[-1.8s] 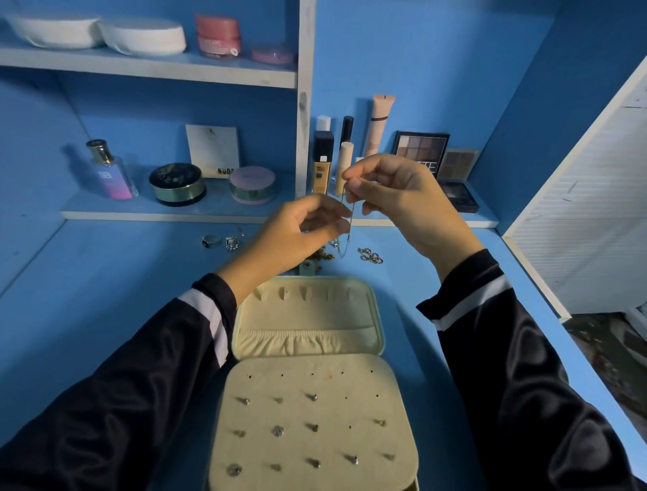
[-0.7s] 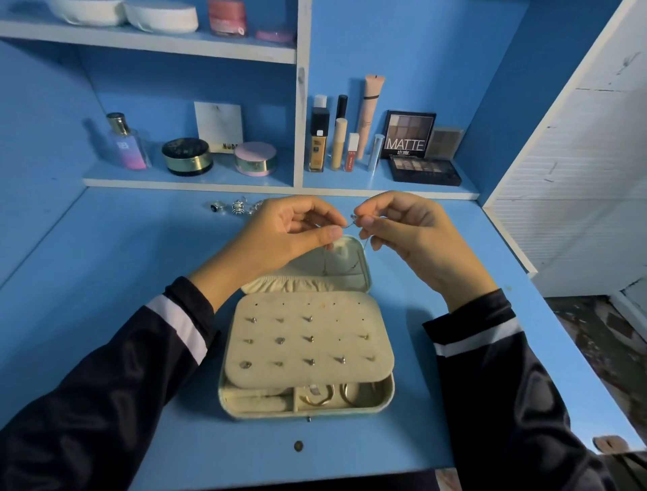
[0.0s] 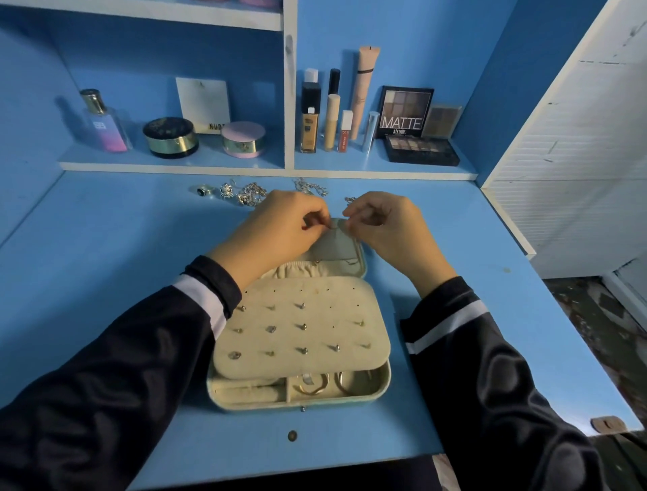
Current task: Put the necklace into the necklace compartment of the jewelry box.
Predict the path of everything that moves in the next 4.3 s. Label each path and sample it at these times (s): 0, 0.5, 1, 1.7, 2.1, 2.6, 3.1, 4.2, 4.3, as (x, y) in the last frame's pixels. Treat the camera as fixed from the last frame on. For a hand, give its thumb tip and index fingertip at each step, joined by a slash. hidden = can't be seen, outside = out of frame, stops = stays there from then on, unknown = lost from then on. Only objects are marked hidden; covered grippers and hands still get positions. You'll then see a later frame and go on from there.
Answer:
left hand: (322, 227)/(329, 226) (322, 226)/(330, 221) (328, 227)/(333, 224) (326, 223)/(336, 223) (328, 223)/(337, 222) (331, 224)/(334, 220) (329, 229)/(332, 226) (316, 256)/(323, 249) (317, 256)/(323, 251)
right hand: (347, 224)/(347, 220) (349, 225)/(349, 206) (354, 225)/(351, 219) (355, 222)/(349, 216) (353, 222)/(348, 217) (352, 225)/(350, 228) (353, 224)/(348, 231) (345, 262)/(341, 261) (349, 256)/(346, 255)

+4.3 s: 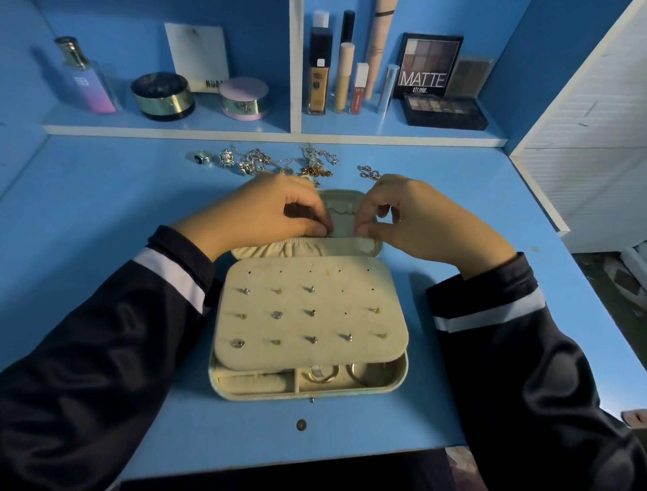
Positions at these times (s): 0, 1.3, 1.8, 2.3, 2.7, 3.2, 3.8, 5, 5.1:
thin silver chain necklace: (343, 214) (358, 194) (348, 222) (347, 226) (346, 228) (348, 223) (348, 221) (354, 222) (354, 222)
left hand: (327, 232)/(333, 226) (346, 224)/(353, 214) (329, 220)/(341, 211) (334, 225)/(340, 217) (339, 230)/(344, 228) (346, 230)/(344, 228) (342, 226)/(342, 233) (346, 172)/(354, 169) (351, 173)/(357, 169)
right hand: (362, 232)/(359, 231) (373, 168)/(374, 170) (355, 210)/(354, 208) (357, 217)/(351, 218) (356, 228)/(351, 230) (359, 231)/(354, 235) (358, 228)/(354, 235) (381, 177)/(378, 170) (381, 177)/(379, 171)

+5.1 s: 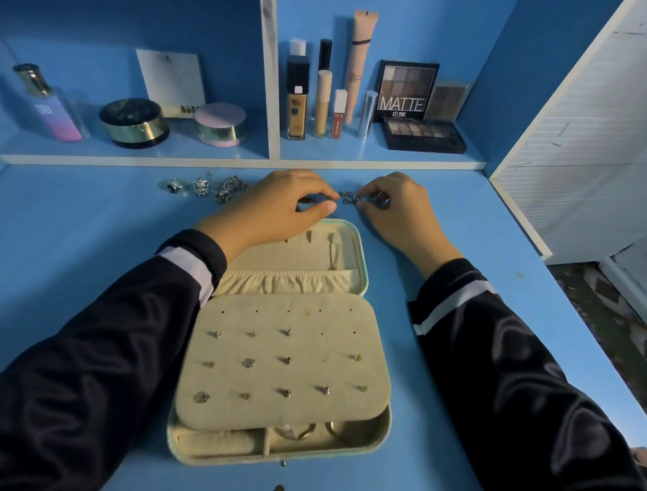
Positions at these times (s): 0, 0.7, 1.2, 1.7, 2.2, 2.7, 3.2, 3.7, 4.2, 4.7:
dark beaded chain necklace: (351, 197) (356, 196) (348, 200) (334, 205) (309, 233) (316, 259) (322, 257) (322, 259) (322, 261) (318, 262)
left hand: (331, 201)/(338, 197) (334, 195)/(343, 184) (346, 199)/(347, 194) (323, 203)/(328, 196) (299, 203)/(305, 194) (298, 225)/(302, 227) (300, 226)/(309, 222) (301, 225)/(312, 222) (301, 230)/(303, 226) (291, 255)/(303, 243)
right hand: (363, 203)/(361, 196) (364, 190)/(363, 193) (354, 174)/(353, 178) (341, 185)/(341, 186) (326, 186)/(326, 186) (329, 231)/(325, 232) (337, 230)/(326, 231) (340, 227)/(324, 231) (347, 236)/(330, 240) (337, 246)/(327, 245)

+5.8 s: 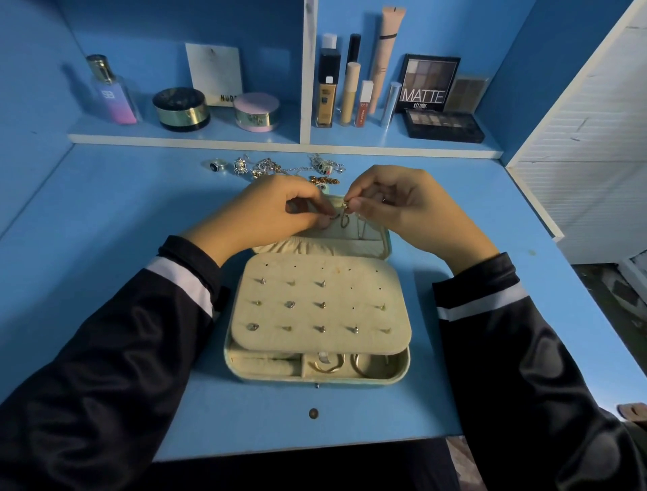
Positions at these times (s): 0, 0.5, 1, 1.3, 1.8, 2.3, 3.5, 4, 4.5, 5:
dark beaded chain necklace: (344, 215) (347, 208) (348, 217) (345, 222) (330, 223) (347, 228) (342, 225) stops
left hand: (329, 223)/(339, 211) (346, 229)/(355, 218) (340, 229)/(347, 220) (335, 229)/(344, 216) (320, 221)/(325, 213) (333, 229)/(342, 228) (331, 232)/(334, 235) (333, 235)/(334, 235) (334, 237)/(335, 237) (323, 203)/(328, 203)
right hand: (350, 204)/(349, 202) (350, 205)/(350, 202) (359, 213)/(360, 209) (360, 215)/(359, 213) (344, 229)/(339, 224) (361, 229)/(358, 226) (354, 232)/(347, 234) (352, 228)/(345, 232) (353, 230)/(346, 232) (357, 204)/(352, 202)

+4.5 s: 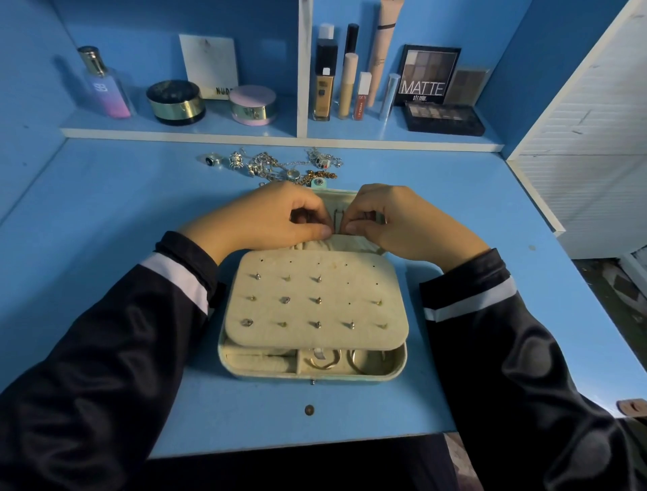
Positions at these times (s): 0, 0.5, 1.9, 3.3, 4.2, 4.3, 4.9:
bronze-toned chain necklace: (320, 175) (320, 175) (329, 166) (317, 176) (318, 222) (316, 220) (316, 215)
left hand: (331, 232)/(332, 232) (319, 198)/(324, 198) (317, 164)/(319, 166) (314, 144)/(314, 138) (306, 200)/(307, 197) (306, 199)/(308, 193) (308, 195)/(308, 192)
right hand: (350, 224)/(343, 227) (355, 198)/(349, 197) (346, 154)/(338, 158) (339, 141)/(332, 141) (339, 203)/(333, 199) (341, 202)/(334, 199) (345, 195)/(338, 196)

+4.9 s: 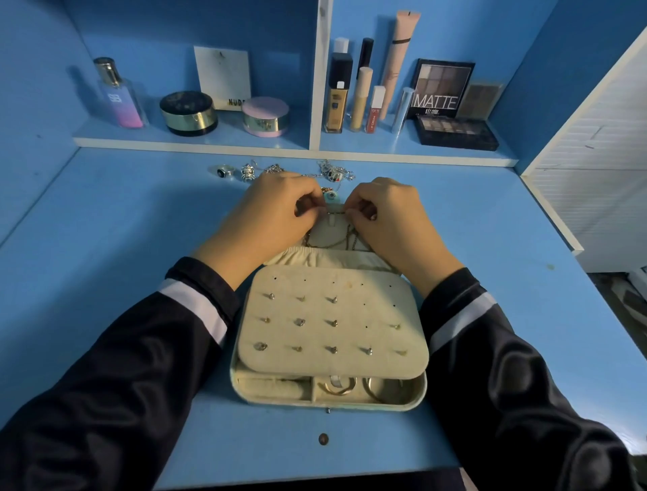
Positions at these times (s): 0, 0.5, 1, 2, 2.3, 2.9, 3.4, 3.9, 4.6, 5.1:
left hand: (321, 209)/(321, 207) (322, 209)/(321, 204) (318, 215)/(322, 213) (312, 242)/(323, 235) (313, 236)/(324, 231) (320, 243)/(322, 233) (316, 238)/(316, 230) (316, 237)/(318, 238) (322, 243)/(322, 248) (320, 241)/(305, 249)
right hand: (358, 210)/(351, 210) (357, 210)/(349, 214) (353, 219)/(344, 217) (344, 237)/(345, 232) (347, 229)/(349, 231) (345, 222)/(345, 223) (343, 237)/(339, 233) (340, 239)/(332, 240) (340, 242)/(333, 244) (336, 246)/(329, 249)

